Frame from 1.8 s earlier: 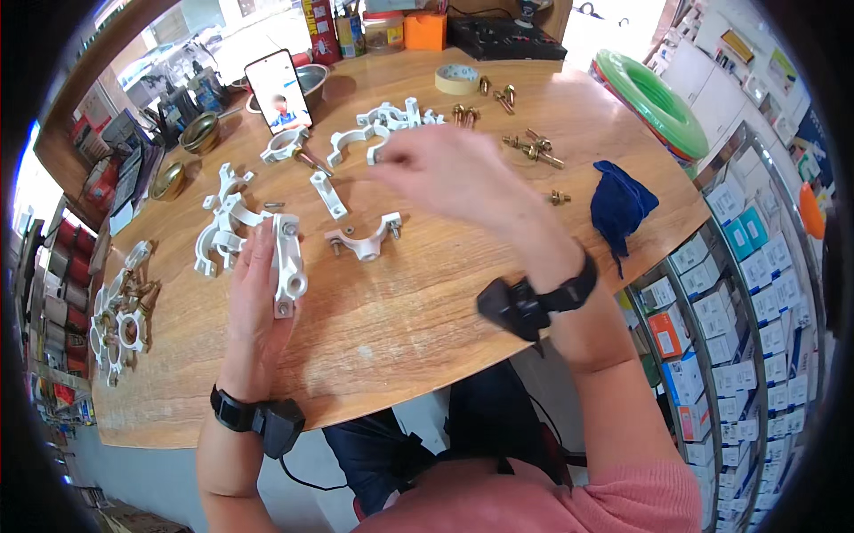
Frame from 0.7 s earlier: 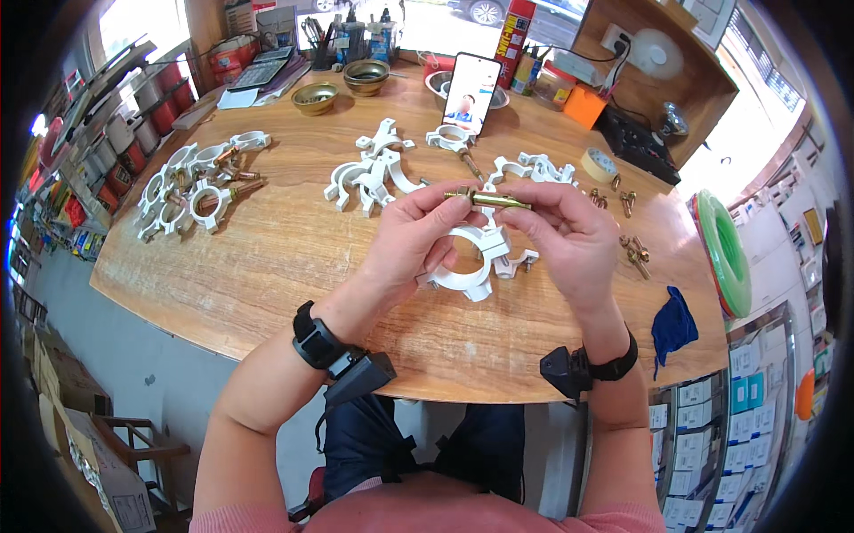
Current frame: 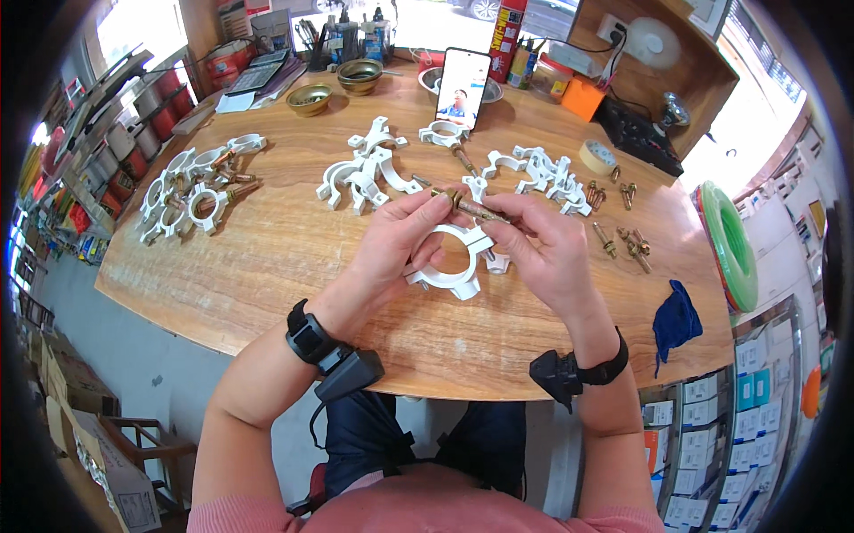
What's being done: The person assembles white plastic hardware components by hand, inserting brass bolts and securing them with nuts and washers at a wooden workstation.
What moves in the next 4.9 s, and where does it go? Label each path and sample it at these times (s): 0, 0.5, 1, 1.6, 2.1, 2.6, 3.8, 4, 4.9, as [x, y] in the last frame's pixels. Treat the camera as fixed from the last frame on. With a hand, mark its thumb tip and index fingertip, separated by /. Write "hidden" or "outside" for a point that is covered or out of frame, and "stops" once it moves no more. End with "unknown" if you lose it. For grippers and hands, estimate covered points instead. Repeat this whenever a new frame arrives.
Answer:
white plastic ring pipe clamp: [448, 259] [406, 196] [407, 195] [406, 201] [417, 205] [416, 205] [418, 207] [416, 207] [414, 216]
brass anchor bolt with nut and washer: [464, 204] [489, 184] [469, 203] [486, 207] [494, 220] [489, 223] [484, 219] [481, 219] [492, 218]
left hand: [440, 196]/[462, 191] [387, 152]/[407, 158] [394, 161]/[411, 158] [412, 183]/[435, 173] [423, 186]/[449, 187] [426, 189]/[446, 192] [428, 185]/[446, 192] [425, 187]/[444, 194] [415, 192]/[436, 198]
right hand: [487, 229]/[489, 201] [533, 191]/[517, 181] [501, 216]/[500, 202] [512, 219]/[511, 201] [520, 231]/[517, 214] [510, 233]/[506, 218] [518, 216]/[507, 221] [519, 215]/[507, 221] [514, 221]/[502, 231]

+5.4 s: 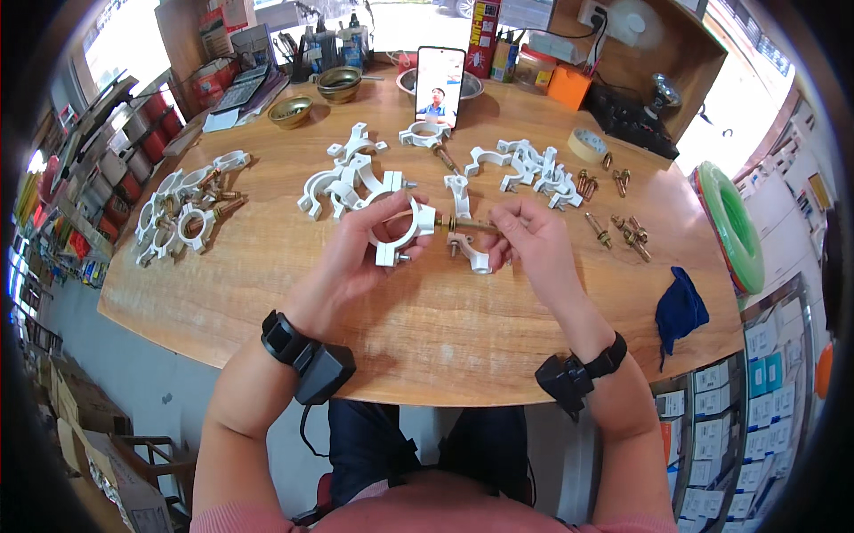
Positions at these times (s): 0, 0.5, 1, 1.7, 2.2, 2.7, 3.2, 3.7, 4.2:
right hand: [492, 214]/[487, 220] [492, 215]/[486, 225] [487, 222]/[485, 230] [487, 218]/[483, 236] [483, 225]/[483, 233] [485, 220]/[483, 244] [487, 221]/[486, 240] [485, 223]/[483, 244] [491, 223]/[491, 251]

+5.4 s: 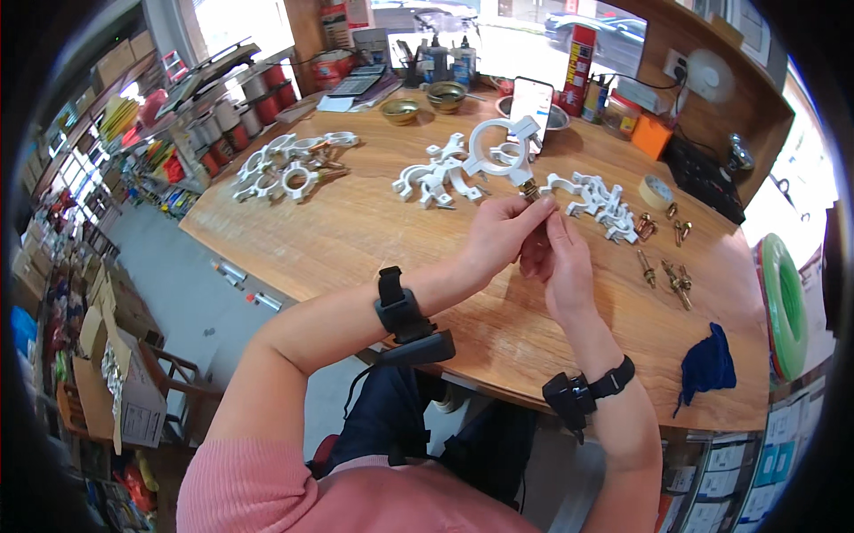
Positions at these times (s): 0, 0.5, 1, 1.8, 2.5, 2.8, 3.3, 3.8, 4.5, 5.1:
white plastic ring pipe clamp: [502, 149] [322, 135] [205, 200] [256, 176] [236, 196] stops
brass anchor bolt with nut and washer: [531, 193] [332, 169] [288, 183] [240, 201] stops
white plastic half clamp: [526, 257] [526, 257] [526, 257] [526, 257] [530, 270] [532, 250] [534, 224] [527, 213] [526, 217] [525, 222]
small silver screw: hidden hidden hidden [561, 264] [558, 260] [550, 237] [548, 210] [538, 201] [537, 208] [536, 214]
left hand: [551, 201]/[553, 228] [337, 161]/[349, 182] [218, 203]/[223, 212] [239, 174]/[239, 190] [511, 185]/[522, 202] [531, 239]/[538, 216] [534, 234]/[540, 197] [527, 223]/[530, 186] [527, 228]/[531, 196] [526, 232]/[530, 201]
right hand: [558, 212]/[532, 215] [540, 223]/[526, 241] [541, 236]/[531, 253] [635, 194]/[613, 204] [555, 266]/[554, 255] [542, 244]/[541, 231] [549, 211]/[554, 197] [551, 213]/[547, 204] [562, 214]/[553, 208] [559, 215]/[552, 210]

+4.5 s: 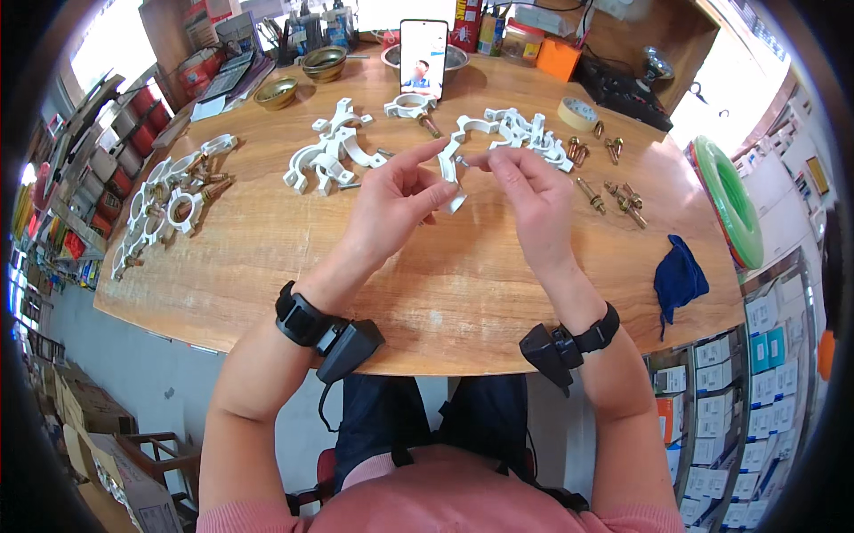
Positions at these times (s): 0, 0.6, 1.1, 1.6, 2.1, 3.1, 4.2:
right hand: [495, 162]/[481, 157] [490, 163]/[479, 159] [495, 163]/[475, 161] [494, 162]/[469, 164] [472, 153]/[464, 165] [457, 157]/[451, 171] [468, 157]/[456, 170]

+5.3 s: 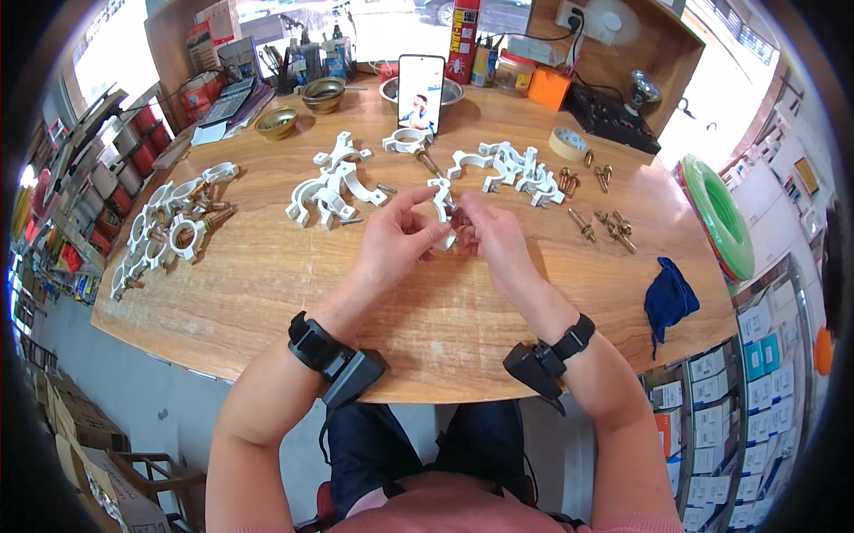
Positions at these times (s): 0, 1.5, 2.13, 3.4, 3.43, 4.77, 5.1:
white plastic half clamp: [444, 212] [446, 213] [437, 213] [434, 240] [435, 239] [431, 207] [455, 218]
small silver nut: hidden hidden [464, 202] hidden hidden hidden [480, 234]
left hand: [445, 227]/[435, 193] [447, 230]/[438, 196] [440, 218]/[431, 196] [438, 201]/[458, 196] [437, 199]/[457, 194] [415, 185]/[408, 174] [412, 179]/[422, 173]
right hand: [459, 205]/[452, 213] [460, 205]/[455, 201] [462, 210]/[462, 202] [471, 196]/[454, 212] [471, 197]/[454, 211] [466, 193]/[454, 227] [491, 188]/[476, 207]

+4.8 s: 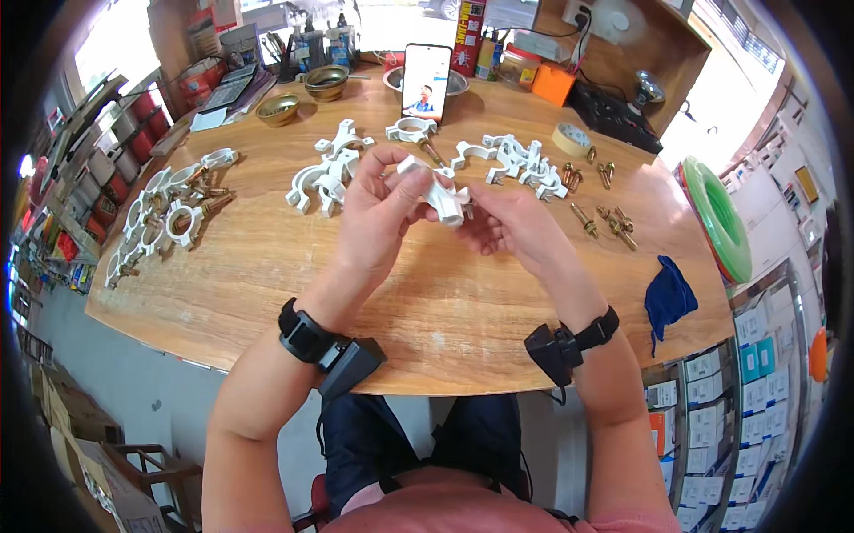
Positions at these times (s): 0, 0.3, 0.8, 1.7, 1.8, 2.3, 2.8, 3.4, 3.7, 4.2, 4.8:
white plastic half clamp: [438, 195] [460, 206] [457, 195] [450, 195] [451, 196] [448, 203] stops
left hand: [421, 171]/[414, 160] [419, 165]/[429, 159] [467, 229]/[463, 161] [456, 210]/[445, 173] [457, 211]/[445, 174] [454, 214]/[443, 179] [452, 213]/[441, 180] [450, 214]/[439, 181] [453, 212]/[443, 182] [455, 214]/[443, 181] [449, 209]/[438, 181]
right hand: [472, 182]/[458, 216] [497, 178]/[482, 196] [475, 198]/[468, 214] [495, 179]/[480, 181] [496, 177]/[480, 182] [499, 173]/[480, 173] [499, 172]/[479, 171] [501, 168]/[475, 174] [486, 176]/[463, 188] [463, 191]/[452, 198] [462, 190]/[449, 199]

